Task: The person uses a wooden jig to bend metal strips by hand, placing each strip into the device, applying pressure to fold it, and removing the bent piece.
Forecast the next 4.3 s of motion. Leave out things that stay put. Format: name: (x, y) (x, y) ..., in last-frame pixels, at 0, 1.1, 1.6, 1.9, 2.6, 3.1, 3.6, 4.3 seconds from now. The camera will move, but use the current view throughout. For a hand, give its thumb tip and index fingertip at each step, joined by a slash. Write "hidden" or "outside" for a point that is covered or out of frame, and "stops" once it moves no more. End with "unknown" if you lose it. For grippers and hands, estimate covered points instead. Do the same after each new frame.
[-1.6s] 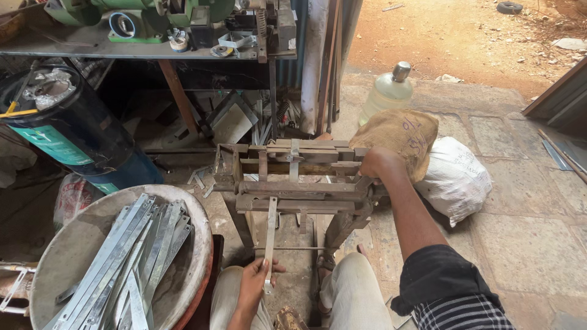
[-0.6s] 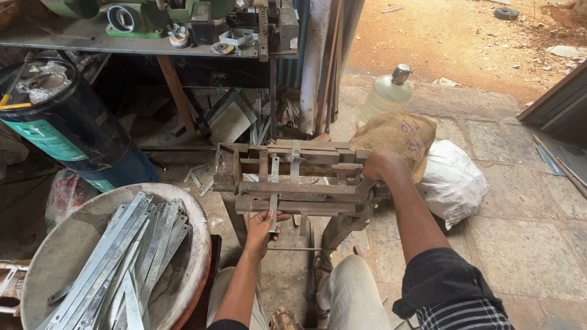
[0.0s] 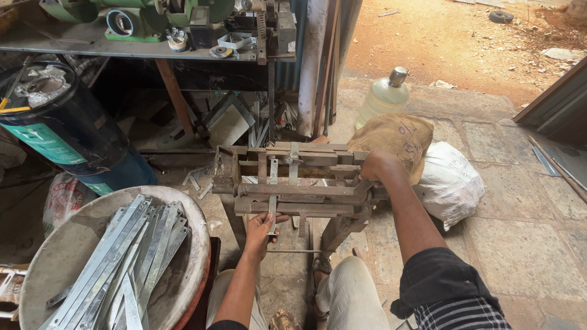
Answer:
flat galvanized metal strip: (273, 199) (271, 198) (260, 207) (280, 242) hidden hidden hidden hidden
left hand: (272, 213)/(280, 215) (257, 226)/(258, 204) (255, 225)/(257, 222) (276, 255)/(281, 256) (406, 299)/(417, 294) (212, 267)/(207, 256) (165, 272)/(150, 267) (164, 269)/(158, 262)
right hand: (361, 176)/(373, 184) (361, 201)/(371, 195) (360, 175)/(373, 182) (358, 175)/(368, 182) (360, 175)/(369, 182) (356, 177)/(367, 178) (364, 176)/(381, 183) (363, 177)/(378, 184)

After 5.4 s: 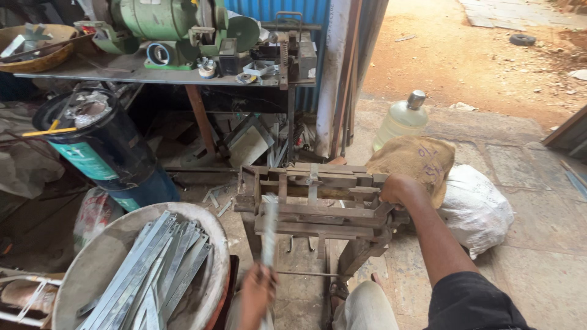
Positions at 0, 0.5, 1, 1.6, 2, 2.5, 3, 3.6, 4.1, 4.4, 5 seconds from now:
flat galvanized metal strip: (268, 252) (284, 259) (290, 233) (290, 235) (288, 236) (290, 239) (289, 239) (276, 267) (284, 272) (284, 242) (290, 221)
bending jig lever handle: (385, 207) (383, 207) (385, 206) (384, 206) (383, 207) (385, 232) (387, 223) (379, 206) (383, 207) stops
left hand: (268, 270)/(273, 273) (285, 271)/(289, 277) (288, 231)/(296, 236) (290, 230)/(297, 235) (288, 231)/(296, 236) (286, 231)/(295, 235) (267, 242)/(277, 224) (282, 266)/(279, 256) (283, 284)/(289, 291) (284, 256)/(291, 262) (290, 235)/(297, 239)
right hand: (381, 198)/(390, 204) (380, 197)/(390, 204) (381, 197)/(390, 204) (383, 199)/(392, 207) (382, 196)/(391, 204) (384, 237)/(394, 236) (381, 229)/(391, 222) (386, 198)/(389, 204) (390, 202)/(390, 207) stops

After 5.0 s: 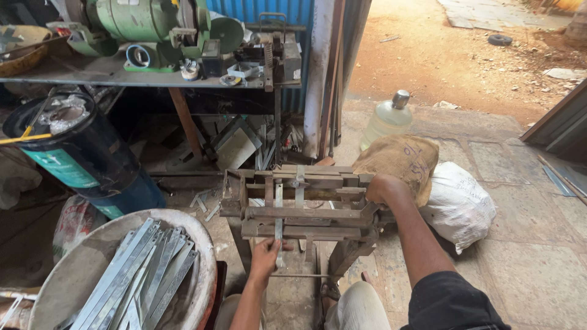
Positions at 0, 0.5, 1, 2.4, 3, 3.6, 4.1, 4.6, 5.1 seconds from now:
flat galvanized metal strip: (279, 225) (278, 225) (278, 226) (273, 214) (287, 254) (381, 307) hidden hidden hidden
left hand: (279, 239)/(286, 243) (279, 238)/(286, 239) (280, 238)/(286, 238) (274, 233)/(277, 229) (273, 272)/(275, 270) (376, 322)/(376, 315) (431, 326)/(437, 311) (266, 289)/(263, 271) (158, 298)/(145, 291)

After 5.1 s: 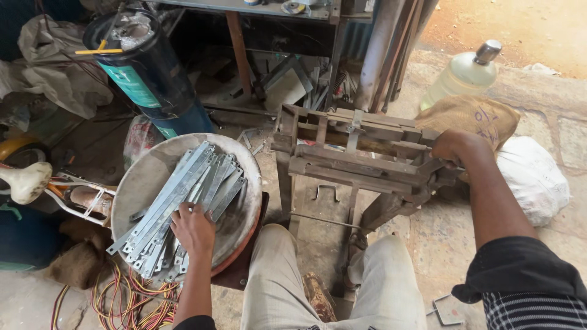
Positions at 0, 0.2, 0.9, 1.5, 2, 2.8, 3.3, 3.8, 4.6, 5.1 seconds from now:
flat galvanized metal strip: hidden hidden (251, 176) (312, 211) (322, 193) (320, 186) (321, 184) (318, 183) (321, 176) (313, 199)
left hand: (209, 213)/(199, 205) (220, 213)/(204, 209) (255, 181)/(259, 185) (320, 193)/(322, 198) (323, 187)/(327, 192) (323, 177)/(329, 183) (324, 176)/(329, 183) (323, 176)/(328, 182) (309, 183)/(317, 166) (303, 211)/(298, 194)
right hand: (438, 158)/(450, 167) (439, 158)/(447, 166) (436, 158)/(441, 166) (440, 159)/(443, 166) (439, 159)/(442, 168) (435, 163)/(439, 171) (438, 156)/(441, 165) (426, 171)/(436, 170) (423, 172)/(434, 165) (435, 154)/(436, 163)

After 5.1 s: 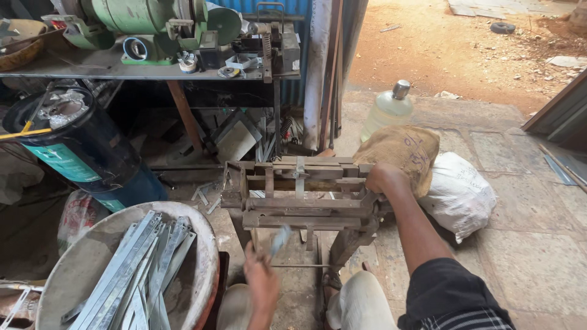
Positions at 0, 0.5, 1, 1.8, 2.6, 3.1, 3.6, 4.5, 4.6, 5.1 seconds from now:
flat galvanized metal strip: (273, 248) (280, 256) (284, 213) (284, 212) (284, 225) (283, 205) (276, 217) (308, 244) (335, 264) hidden
bending jig lever handle: (371, 197) (373, 196) (372, 196) (373, 196) (372, 229) (377, 207) (371, 195) (370, 195) (370, 193) (374, 197)
left hand: (264, 261)/(257, 245) (280, 273)/(289, 279) (283, 226)/(292, 232) (282, 226)/(292, 228) (268, 230)/(276, 230) (268, 230)/(268, 213) (274, 240)/(276, 237) (297, 254)/(294, 263) (322, 275)/(325, 277) (444, 316)/(451, 306)
right hand: (375, 185)/(378, 193) (379, 184)/(381, 193) (379, 185)/(381, 194) (379, 185)/(381, 193) (369, 238)/(375, 241) (369, 211)/(381, 209) (372, 183)/(377, 192) (372, 183)/(378, 191) (370, 183)/(376, 191) (379, 186)/(381, 191)

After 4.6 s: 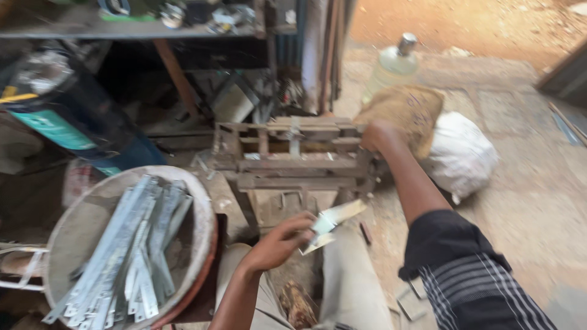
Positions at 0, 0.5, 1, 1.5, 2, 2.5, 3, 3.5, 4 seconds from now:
flat galvanized metal strip: hidden hidden hidden hidden hidden (166, 216) (278, 219) (280, 217) (278, 190)
left hand: (313, 236)/(317, 238) (434, 272)/(442, 262) (307, 254)/(312, 238) (163, 248)/(145, 249) (163, 246)/(155, 243) (167, 227)/(166, 226) (277, 232)/(283, 237) (280, 230)/(285, 234) (278, 190)/(284, 192)
right hand: (366, 145)/(372, 153) (375, 148)/(377, 153) (369, 141)/(371, 144) (374, 145)/(381, 145) (370, 144)/(381, 152) (373, 144)/(376, 154) (375, 142)/(377, 151) (378, 153)/(382, 161) (375, 142)/(378, 152)

